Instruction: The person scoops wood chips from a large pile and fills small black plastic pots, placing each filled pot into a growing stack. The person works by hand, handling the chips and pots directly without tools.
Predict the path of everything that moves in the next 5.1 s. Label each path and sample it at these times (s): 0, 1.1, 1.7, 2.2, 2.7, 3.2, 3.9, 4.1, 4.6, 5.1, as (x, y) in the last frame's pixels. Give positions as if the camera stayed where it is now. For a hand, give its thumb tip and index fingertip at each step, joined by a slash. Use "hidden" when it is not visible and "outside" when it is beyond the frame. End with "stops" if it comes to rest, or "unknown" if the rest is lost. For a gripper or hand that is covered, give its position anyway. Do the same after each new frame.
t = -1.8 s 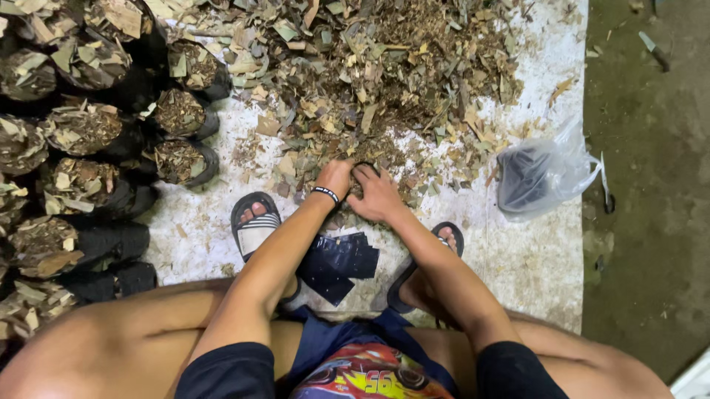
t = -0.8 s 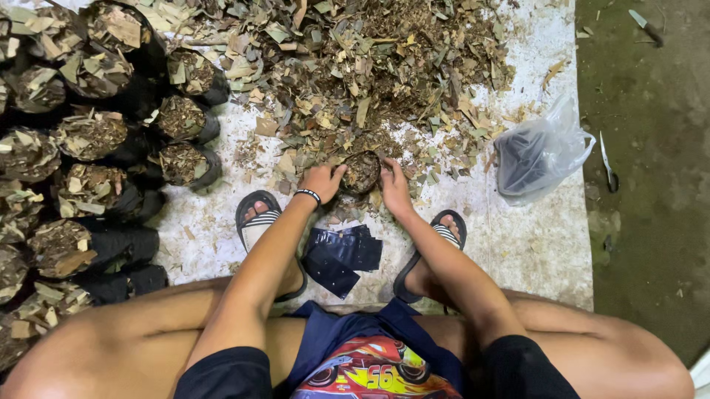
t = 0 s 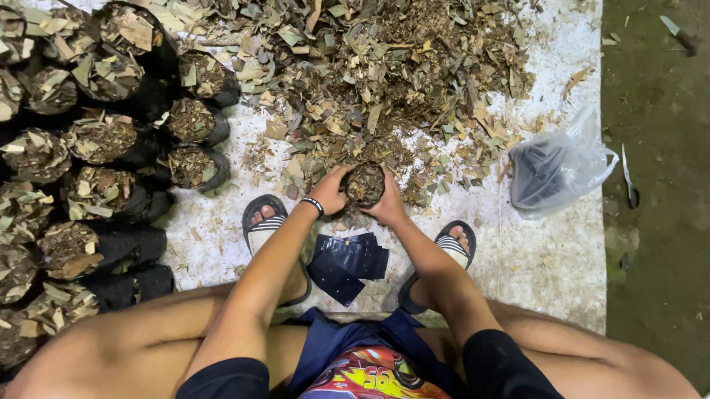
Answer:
small black plastic pot of wood chips: (364, 185) (357, 186) (357, 181) (357, 181) (356, 179) (359, 179) (359, 173) stops
left hand: (342, 192)/(354, 166) (345, 207)/(344, 164) (347, 209)/(333, 156) (346, 181)/(326, 167) (348, 176)/(336, 168) (350, 186)/(352, 170) (357, 182)/(342, 151) (357, 176)/(343, 152) (353, 169)/(340, 155) (359, 200)/(350, 203)
right hand: (351, 207)/(374, 165) (368, 169)/(362, 145) (384, 180)/(391, 141) (395, 171)/(394, 158) (367, 187)/(364, 160) (371, 193)/(368, 181) (373, 171)/(387, 149) (363, 179)/(378, 156) (360, 177)/(375, 150) (363, 172)/(379, 152)

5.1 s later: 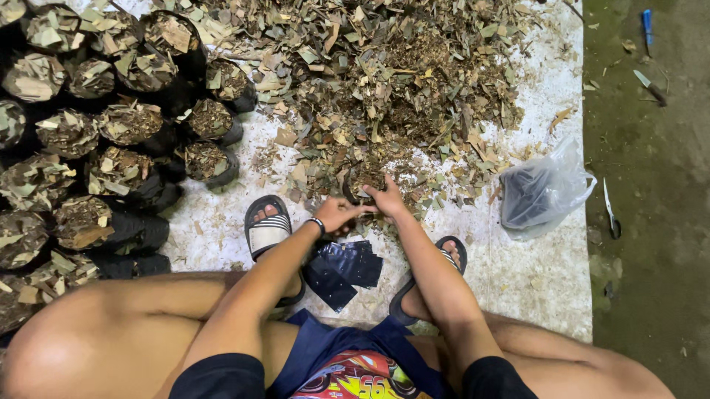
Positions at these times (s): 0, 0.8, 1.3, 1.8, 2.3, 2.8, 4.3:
small black plastic pot of wood chips: (361, 186) (366, 188) (308, 168) (252, 179) (189, 190) (116, 204) (116, 204)
left hand: (360, 213)/(350, 216) (348, 238)/(336, 227) (283, 146)/(272, 129) (185, 153)/(162, 117) (160, 133)/(135, 103) (163, 123)/(137, 93) (258, 163)/(254, 140)
right hand: (365, 188)/(381, 172) (368, 189)/(384, 174) (322, 164)/(335, 141) (179, 191)/(180, 184) (146, 193)/(155, 179) (181, 199)/(189, 176) (296, 201)/(294, 196)

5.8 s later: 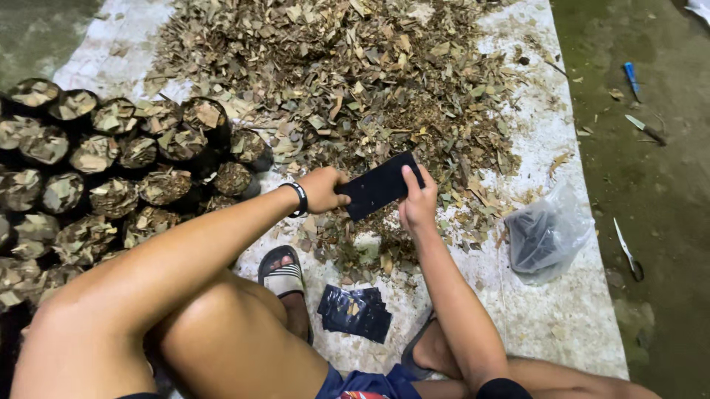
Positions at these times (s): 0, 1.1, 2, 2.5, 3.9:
empty black plastic pot bag: (380, 185) (361, 183) (360, 193) (361, 169) (354, 179)
left hand: (348, 201)/(347, 193) (368, 205)/(360, 184) (350, 196)/(352, 184) (341, 174)/(334, 166) (328, 173)/(336, 154)
right hand: (406, 168)/(402, 166) (365, 195)/(363, 193) (374, 198)/(374, 202) (381, 182)/(381, 181) (384, 188)/(382, 181)

